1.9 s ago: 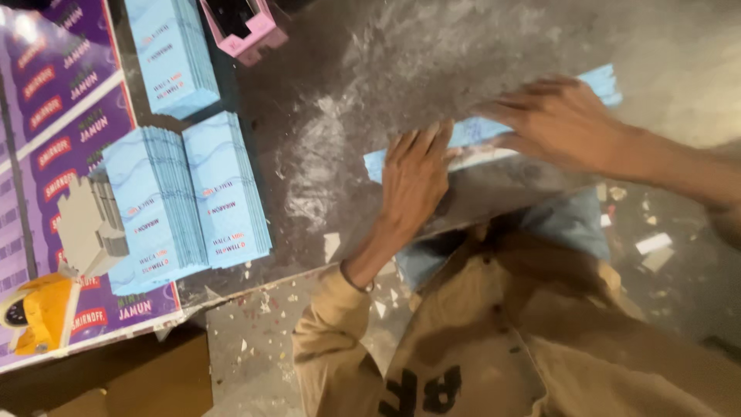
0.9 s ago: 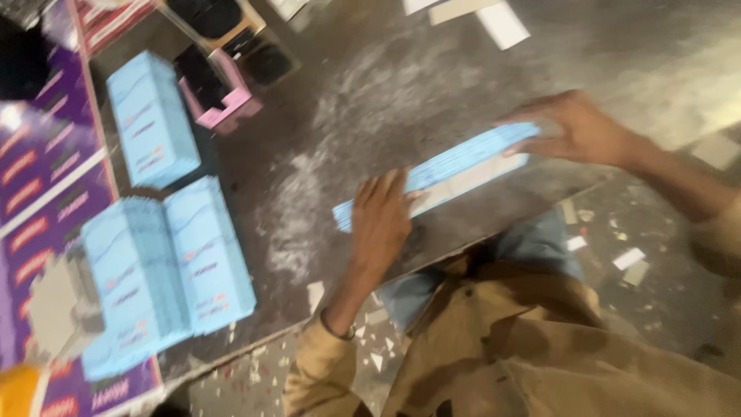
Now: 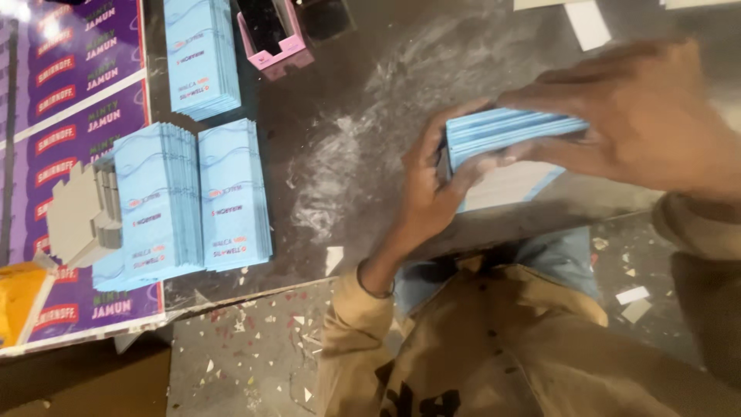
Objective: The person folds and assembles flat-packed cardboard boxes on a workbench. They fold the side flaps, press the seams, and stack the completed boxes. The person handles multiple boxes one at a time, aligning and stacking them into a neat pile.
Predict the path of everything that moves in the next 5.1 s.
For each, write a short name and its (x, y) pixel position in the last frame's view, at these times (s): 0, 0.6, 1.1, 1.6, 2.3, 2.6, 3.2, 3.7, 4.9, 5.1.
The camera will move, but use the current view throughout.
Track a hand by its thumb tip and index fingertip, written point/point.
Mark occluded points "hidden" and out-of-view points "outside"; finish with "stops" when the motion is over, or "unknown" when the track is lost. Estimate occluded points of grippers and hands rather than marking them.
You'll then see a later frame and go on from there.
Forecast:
bundle of blue cardboard covers with white inner panels: (507, 153) (519, 141) (511, 140) (515, 141) (448, 175) (477, 175) (486, 165) (491, 173) (489, 167) (494, 163)
left hand: (474, 165)/(459, 123) (481, 141)/(465, 116) (500, 129)/(477, 110) (500, 130)/(484, 109) (357, 195)/(350, 159) (400, 187)/(374, 156) (444, 180)/(455, 148) (456, 179)/(454, 150) (412, 201)/(408, 183) (411, 201)/(406, 183)
right hand: (523, 157)/(512, 102) (552, 126)/(554, 91) (541, 127)/(541, 90) (522, 134)/(539, 82) (507, 180)/(502, 147) (483, 190)/(477, 151) (484, 184)/(476, 146) (526, 178)/(527, 143) (574, 176)/(564, 166) (577, 168)/(575, 169)

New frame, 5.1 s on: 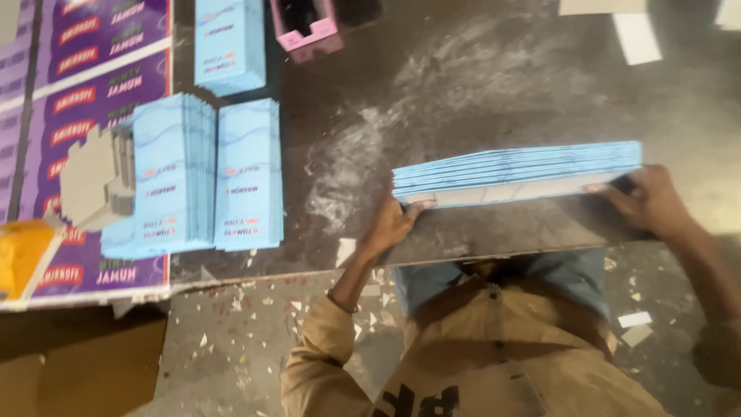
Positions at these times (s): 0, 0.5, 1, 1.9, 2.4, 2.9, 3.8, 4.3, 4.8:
bundle of blue cardboard covers with white inner panels: (516, 174) (528, 186) (529, 189) (271, 140) (180, 57) (190, 47) (188, 50) (180, 41) (195, 36)
left hand: (429, 203)/(425, 185) (440, 211)/(425, 184) (440, 218)/(430, 194) (296, 183)/(277, 167) (199, 48)/(196, 50) (202, 34)/(213, 55) (205, 45)/(189, 89) (215, 38)/(153, 63) (239, 58)/(176, 52)
right hand: (600, 188)/(597, 189) (581, 197)/(600, 174) (575, 205)/(584, 176) (509, 183)/(519, 141) (504, 200)/(514, 158) stops

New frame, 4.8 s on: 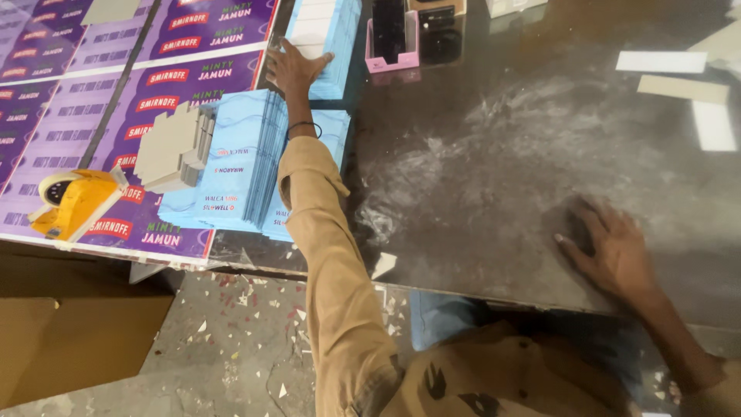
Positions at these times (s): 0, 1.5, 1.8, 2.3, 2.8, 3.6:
bundle of blue cardboard covers with white inner panels: (318, 25) hidden hidden hidden (341, 34) (341, 34)
bundle of blue printed cardboard covers: (318, 162) (316, 162) (326, 165) (500, 229) (536, 239) (572, 287)
left hand: (332, 55)/(279, 38) (336, 174)/(274, 150) (340, 177)/(297, 149) (480, 267)/(465, 188) (454, 265)/(418, 237) (461, 307)/(456, 279)
right hand: (559, 242)/(575, 204) (567, 242)/(587, 212) (567, 240)/(587, 211) (553, 233)/(586, 185) (568, 254)/(593, 225) (629, 299)/(638, 282)

